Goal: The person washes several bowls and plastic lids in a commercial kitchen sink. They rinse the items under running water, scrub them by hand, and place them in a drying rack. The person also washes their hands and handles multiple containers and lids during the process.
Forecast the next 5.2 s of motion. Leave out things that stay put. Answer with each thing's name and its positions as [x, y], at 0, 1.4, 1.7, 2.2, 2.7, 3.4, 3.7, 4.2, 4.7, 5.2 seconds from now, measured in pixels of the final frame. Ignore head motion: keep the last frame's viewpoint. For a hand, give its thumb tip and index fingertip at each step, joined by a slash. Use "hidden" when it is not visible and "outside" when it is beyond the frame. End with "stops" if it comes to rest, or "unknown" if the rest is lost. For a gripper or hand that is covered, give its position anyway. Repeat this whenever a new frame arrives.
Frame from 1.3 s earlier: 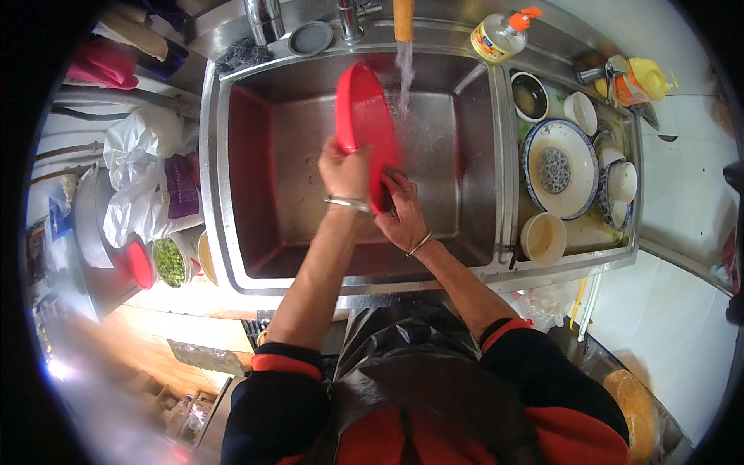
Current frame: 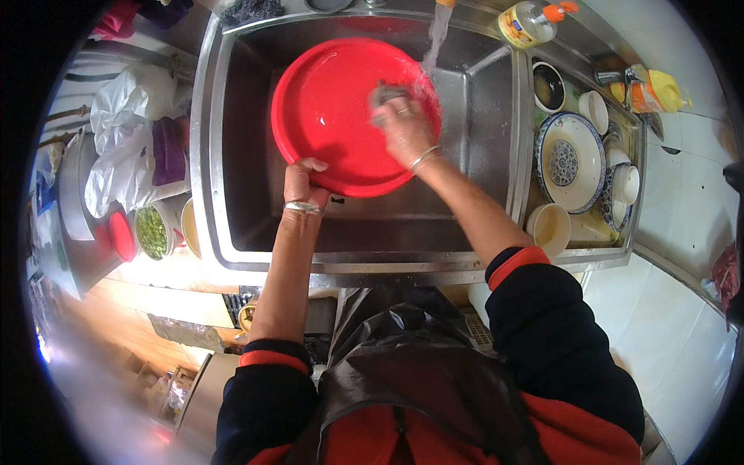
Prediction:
red plastic lid: [355, 116] [424, 66] [315, 150] [326, 421] [268, 456] [242, 406] [221, 362] [170, 268] [187, 243] [188, 241]
gray dishcloth: [387, 98] [473, 45] outside [448, 20] [486, 51] [486, 51] hidden hidden hidden hidden
left hand: [322, 162]/[321, 144] [359, 91]/[381, 72] [291, 186]/[306, 158] [391, 289]/[384, 278] [307, 384]/[302, 377] [267, 411]/[259, 416] [243, 377]/[246, 374] [335, 382]/[341, 379] [358, 388]/[364, 383] [350, 408]/[348, 403]
right hand: [391, 127]/[382, 118] [482, 41]/[477, 26] [442, 22]/[424, 5] outside [422, 132]/[413, 127] [275, 355]/[291, 344] [259, 326]/[263, 326] [200, 241]/[203, 236] [219, 216]/[229, 213] [277, 318]/[286, 317]

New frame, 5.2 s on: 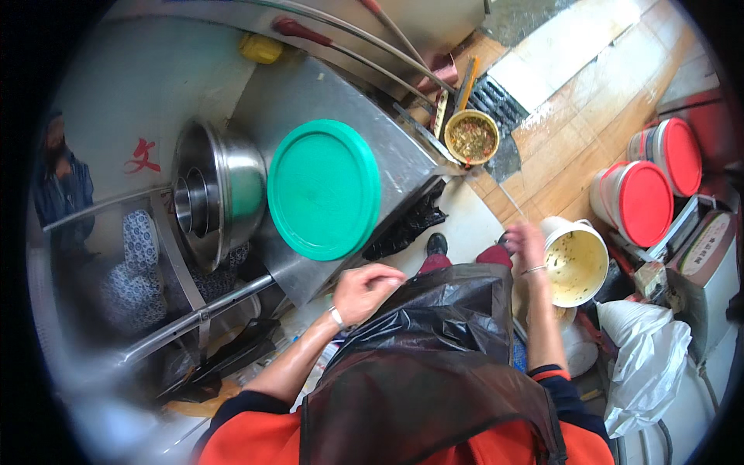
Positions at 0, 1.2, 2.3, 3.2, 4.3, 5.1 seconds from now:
green plastic lid: [323, 189] [563, 251] [582, 265] [562, 246] [569, 241] [560, 238]
left hand: [391, 283]/[396, 279] [422, 173]/[423, 161] [469, 139]/[469, 134] [495, 148]/[496, 141] [509, 162]/[508, 156] [481, 148]/[478, 141]
right hand: [525, 223]/[515, 225] [548, 274]/[544, 276] [565, 301]/[570, 303] [550, 264]/[543, 264] [526, 269]/[523, 267] [537, 263]/[528, 267]

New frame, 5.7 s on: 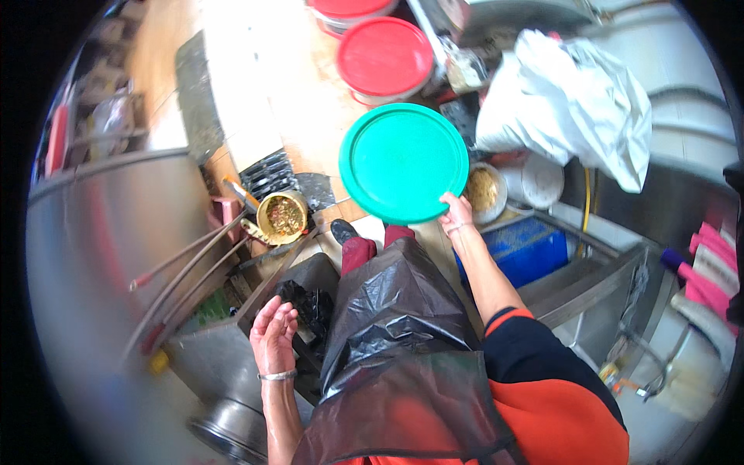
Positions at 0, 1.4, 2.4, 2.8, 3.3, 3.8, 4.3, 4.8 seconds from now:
green plastic lid: [403, 163] outside [486, 440] [479, 445] [479, 445] hidden hidden hidden
left hand: [279, 309]/[275, 297] outside [501, 410]/[501, 402] [493, 385]/[490, 382] [471, 374]/[475, 373] [354, 424]/[356, 427] [309, 401]/[303, 394] [276, 344]/[274, 337]
right hand: [444, 196]/[448, 191] [371, 422]/[366, 423] [395, 384]/[391, 376] [390, 359]/[388, 352] [380, 313]/[381, 306] [343, 259]/[344, 249] [435, 226]/[436, 225] [407, 168]/[405, 168]

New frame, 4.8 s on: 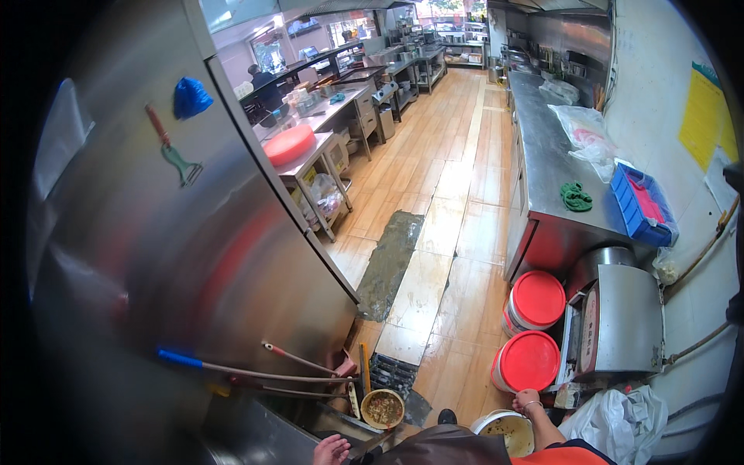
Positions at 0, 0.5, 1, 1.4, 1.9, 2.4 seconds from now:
green rag: [575, 196] [575, 196] [575, 196] [575, 196] [595, 225] [501, 172]
left hand: [341, 441]/[340, 435] [353, 419]/[357, 422] [378, 332]/[380, 331] [368, 337]/[371, 340] [387, 324]/[387, 323] [430, 239]/[427, 239]
right hand: [517, 397]/[515, 396] [538, 373]/[535, 374] [548, 355]/[547, 354] [607, 273]/[613, 264] [603, 274]/[614, 263] [527, 234]/[527, 231]

